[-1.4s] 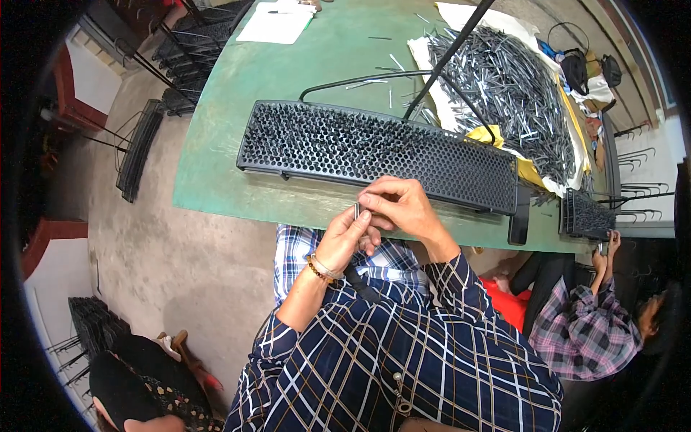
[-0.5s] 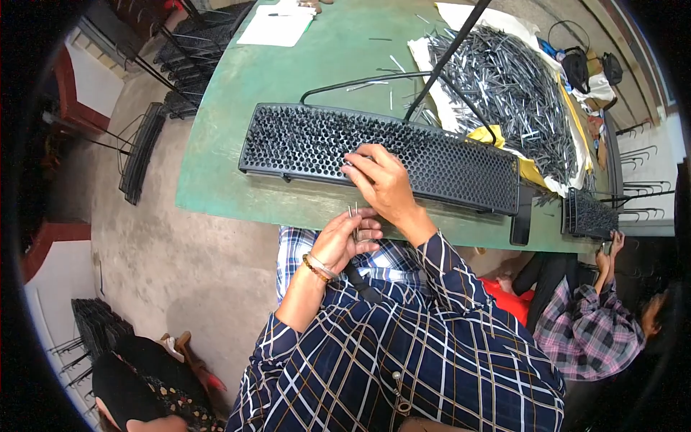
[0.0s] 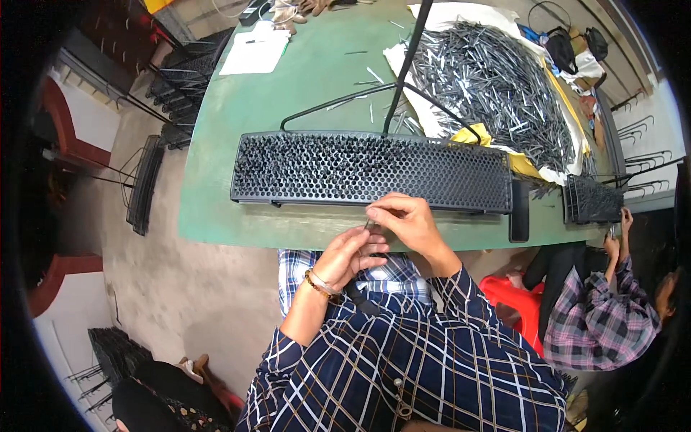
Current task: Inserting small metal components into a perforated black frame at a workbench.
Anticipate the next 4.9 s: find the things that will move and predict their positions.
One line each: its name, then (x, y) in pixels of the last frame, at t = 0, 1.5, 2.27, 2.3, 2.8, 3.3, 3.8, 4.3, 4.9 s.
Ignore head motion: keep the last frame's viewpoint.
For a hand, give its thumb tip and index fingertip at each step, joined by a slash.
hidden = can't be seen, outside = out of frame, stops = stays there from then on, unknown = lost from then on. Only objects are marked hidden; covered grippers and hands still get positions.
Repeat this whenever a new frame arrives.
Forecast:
few thin metal strips: (368, 224) (389, 160) (388, 159) (387, 160) (385, 161) (387, 159) (382, 160) hidden hidden
left hand: (365, 233)/(380, 236) (339, 227)/(341, 222) (330, 223)/(330, 218) (330, 223)/(329, 218) (329, 223)/(329, 219) (329, 223)/(329, 219) (329, 221)/(330, 217) (330, 219)/(329, 215) (312, 201)/(316, 204)
right hand: (371, 216)/(371, 215) (396, 164)/(393, 156) (396, 165)/(390, 156) (395, 166)/(389, 157) (392, 175)/(388, 161) (393, 174)/(390, 163) (391, 172)/(385, 162) (509, 182)/(515, 174) (508, 175)/(515, 167)

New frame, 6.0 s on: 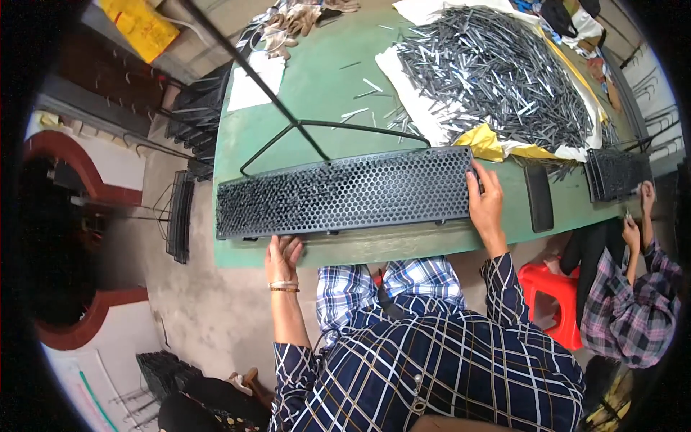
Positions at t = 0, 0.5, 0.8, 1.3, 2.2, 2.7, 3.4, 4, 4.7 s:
perforated black frame with hanger rod: (337, 194) (361, 199) stops
left hand: (274, 235)/(283, 234) (378, 182)/(377, 175) (425, 97)/(420, 98) (415, 79)/(396, 81) (432, 69)/(407, 46) (440, 78)/(413, 75) (444, 86)/(424, 86) (439, 84)/(417, 83) (437, 106)/(408, 93)
right hand: (477, 175)/(479, 164) (497, 191)/(496, 187) (495, 196)/(495, 193) (492, 202)/(492, 199) stops

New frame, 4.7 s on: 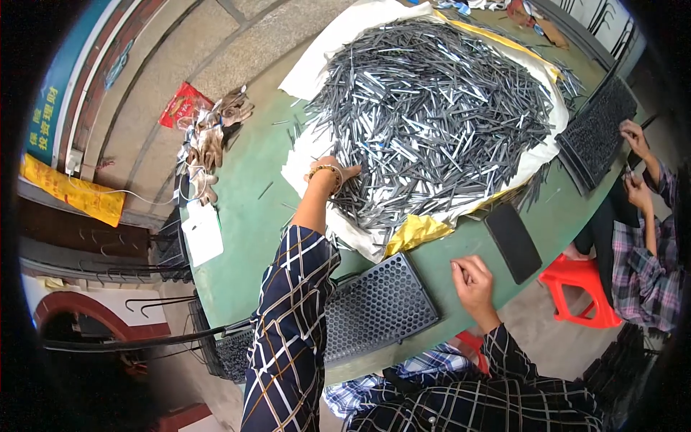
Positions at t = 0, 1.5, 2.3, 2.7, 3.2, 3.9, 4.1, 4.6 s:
thick bundle of metal strips: hidden hidden (328, 154) (323, 159) (345, 153) (387, 249) (375, 260) (354, 291)
left hand: (360, 171)/(327, 169) (325, 141)/(329, 147) (343, 147)/(329, 150) (305, 141)/(317, 145) (340, 127)/(341, 132) (414, 253)/(397, 238) (400, 264)/(377, 244) (373, 288)/(356, 277)
right hand: (457, 266)/(456, 263) (457, 265)/(458, 262) (458, 266)/(457, 263) (457, 266)/(456, 264) (459, 265)/(457, 264) (413, 236)/(397, 235) (409, 240)/(388, 240) (392, 280)/(370, 273)

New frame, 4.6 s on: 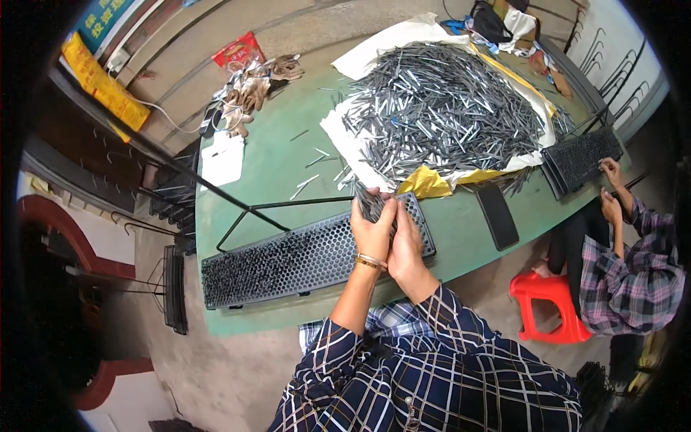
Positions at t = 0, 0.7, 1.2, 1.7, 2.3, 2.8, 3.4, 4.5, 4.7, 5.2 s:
thick bundle of metal strips: (373, 206) (337, 302) (340, 304) stops
small pinch of metal strips: hidden hidden (342, 255) (332, 239) (317, 223) (320, 223) (320, 223) (317, 228) hidden hidden
left hand: (391, 202)/(379, 192) (347, 294)/(351, 279) (347, 292)/(353, 281) (334, 289)/(341, 285) (343, 290)/(347, 276) (343, 290)/(347, 282) stops
right hand: (405, 204)/(386, 198) (332, 265)/(330, 270) (344, 239)/(342, 242) (334, 228)/(335, 223) (316, 220)/(317, 212) (319, 219)/(319, 212) (321, 218)/(320, 212) (322, 226)/(317, 220) (319, 226)/(314, 218) (317, 229)/(311, 222)

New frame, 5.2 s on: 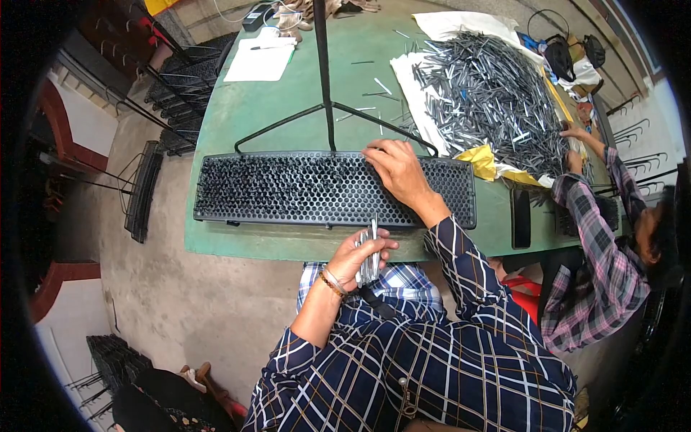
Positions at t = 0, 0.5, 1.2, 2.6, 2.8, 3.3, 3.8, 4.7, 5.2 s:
right hand: (371, 164)/(367, 154) (367, 204)/(366, 204) (390, 151)/(392, 146) (381, 163)/(383, 155) (386, 162)/(388, 155) (386, 195)/(384, 196) (414, 157)/(409, 154) (385, 164)/(386, 157) (384, 157)/(388, 155)

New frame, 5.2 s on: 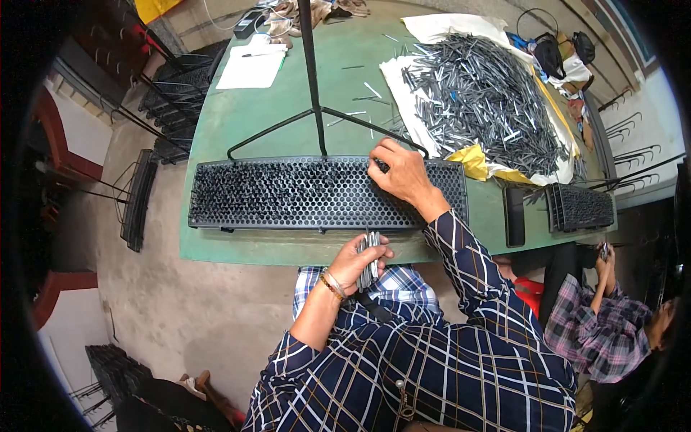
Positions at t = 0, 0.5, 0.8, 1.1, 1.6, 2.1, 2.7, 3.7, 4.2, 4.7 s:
thick bundle of metal strips: (368, 259) (367, 258) (369, 258) (369, 255) (376, 257) (377, 262) (359, 220) (398, 235) stops
left hand: (384, 248)/(387, 241) (383, 247)/(385, 238) (386, 247)/(388, 239) (388, 245)/(390, 237) (390, 242)/(394, 235) (392, 248)/(394, 241) (380, 219)/(367, 196) (416, 231)/(405, 205) (417, 235)/(412, 215) (413, 228)/(407, 213)
right hand: (374, 161)/(378, 159) (373, 163)/(376, 160) (375, 166)/(375, 160) (371, 219)/(371, 219) (408, 160)/(407, 157) (395, 162)/(396, 156) (400, 200)/(381, 202) (404, 220)/(394, 223) (412, 215)/(394, 220) (415, 228)/(403, 229)

